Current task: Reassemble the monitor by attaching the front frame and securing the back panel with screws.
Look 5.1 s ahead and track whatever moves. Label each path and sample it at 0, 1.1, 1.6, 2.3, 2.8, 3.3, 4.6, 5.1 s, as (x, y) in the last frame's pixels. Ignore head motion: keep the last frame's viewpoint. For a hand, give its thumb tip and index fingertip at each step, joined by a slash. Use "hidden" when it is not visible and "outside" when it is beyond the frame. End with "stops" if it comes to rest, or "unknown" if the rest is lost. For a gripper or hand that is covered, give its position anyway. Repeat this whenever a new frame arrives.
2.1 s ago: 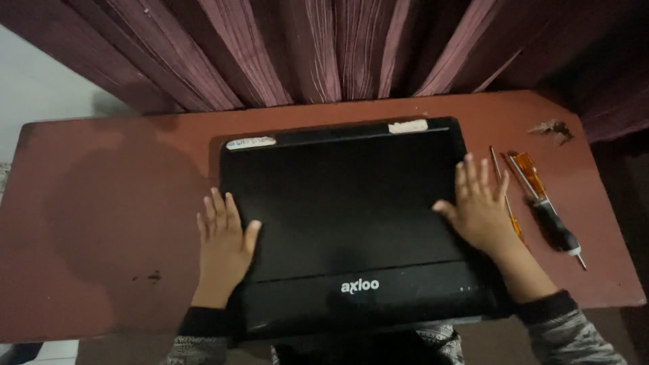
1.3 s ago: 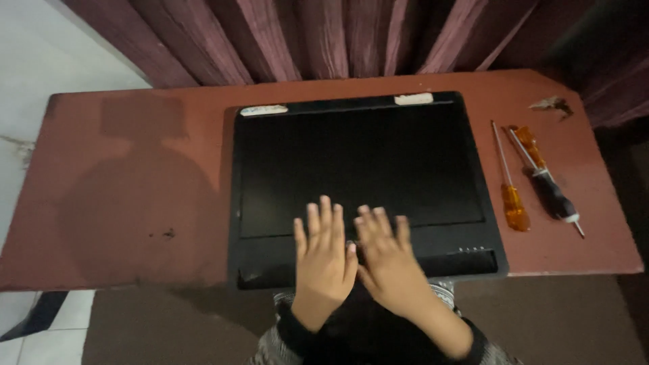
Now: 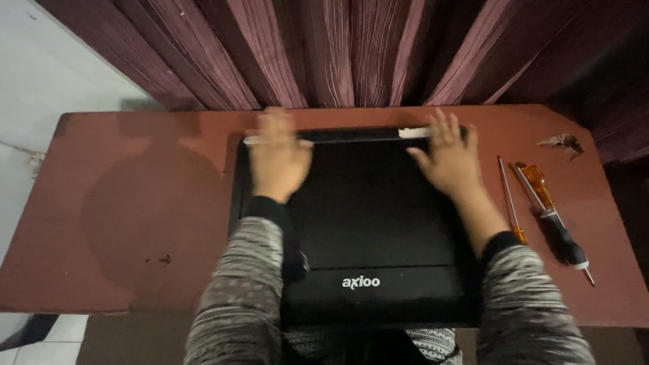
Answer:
black Axioo monitor: (357, 223) (357, 223) (357, 223) (489, 212) (269, 168) (341, 221) (344, 216) (344, 216)
orange-handled screwdriver: (513, 215) (513, 215) (513, 215) (513, 215) (513, 215) (513, 215) hidden (281, 227)
left hand: (305, 148)/(286, 120) (320, 295)/(297, 257) (283, 286)/(262, 249) (338, 293)/(327, 258) (283, 345)/(282, 268) (282, 298)/(281, 282) (306, 320)/(294, 271) (313, 313)/(301, 271)
right hand: (408, 152)/(424, 123) (394, 299)/(416, 252) (458, 285)/(474, 255) unknown

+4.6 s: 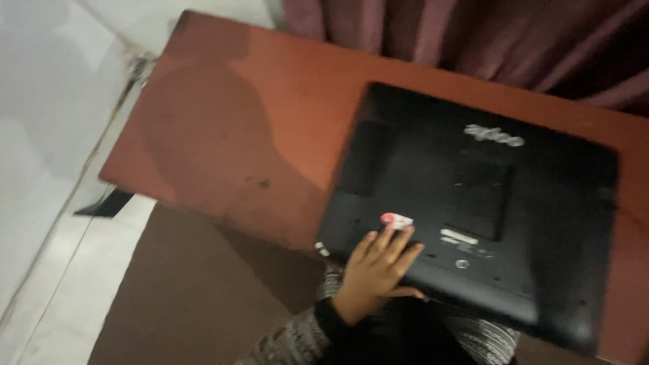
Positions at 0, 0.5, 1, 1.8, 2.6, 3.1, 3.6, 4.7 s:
orange-handled screwdriver: hidden (372, 183) (310, 131) (399, 119) (452, 211) (435, 240) (412, 208) (382, 212)
left hand: (424, 297)/(419, 245) (432, 293)/(429, 248) (437, 293)/(423, 272) (334, 238)/(332, 234) (335, 255)/(332, 254) (330, 265)/(329, 267) (331, 258)/(332, 261) (327, 258)/(335, 239)

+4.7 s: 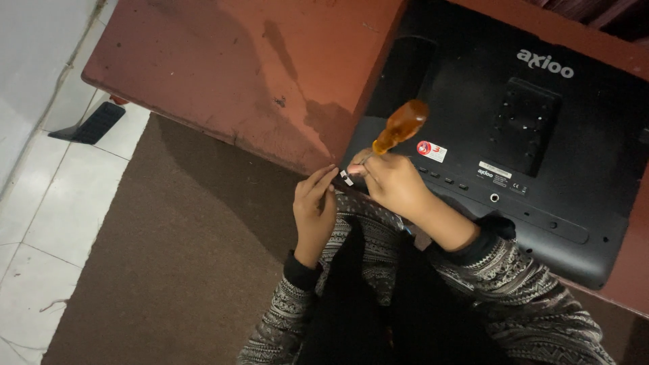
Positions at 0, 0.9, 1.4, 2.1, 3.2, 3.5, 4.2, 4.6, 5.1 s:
orange-handled screwdriver: (389, 138) (363, 157) (365, 167) (356, 154) hidden hidden hidden hidden hidden
left hand: (329, 189)/(338, 168) (340, 173)/(341, 182) (342, 177)/(347, 176) (348, 174)/(348, 172) (346, 173)/(352, 181) (341, 173)/(349, 179) (349, 169)/(350, 179) (346, 171)/(349, 172) (336, 172)/(346, 176)
right hand: (349, 163)/(361, 173) (340, 179)/(355, 173) (335, 182)/(354, 176) (345, 177)/(356, 177) (403, 183)/(362, 173) (387, 162)/(355, 161) (386, 173)/(355, 170) (332, 154)/(377, 149) (410, 180)/(346, 167)

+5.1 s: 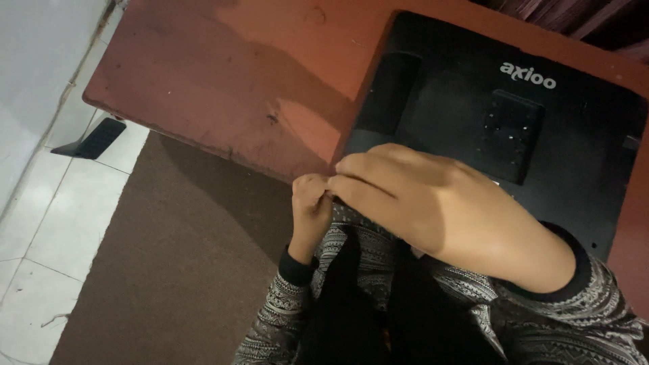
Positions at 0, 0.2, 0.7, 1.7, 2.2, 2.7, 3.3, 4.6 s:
orange-handled screwdriver: hidden hidden (350, 181) (351, 189) (352, 192) (368, 159) (426, 175) (457, 132)
left hand: (327, 185)/(337, 189) (328, 189)/(334, 192) (332, 183)/(339, 191) (334, 184)/(334, 196) (341, 192)/(341, 192) (270, 148)/(270, 145) (264, 128)/(267, 132) (351, 152)/(361, 162)
right hand: (390, 196)/(326, 185) (326, 204)/(375, 206) (352, 186)/(334, 144) (356, 189)/(317, 164) (324, 223)/(371, 191) (334, 190)/(336, 188) (373, 143)/(371, 135) (379, 145)/(375, 150)

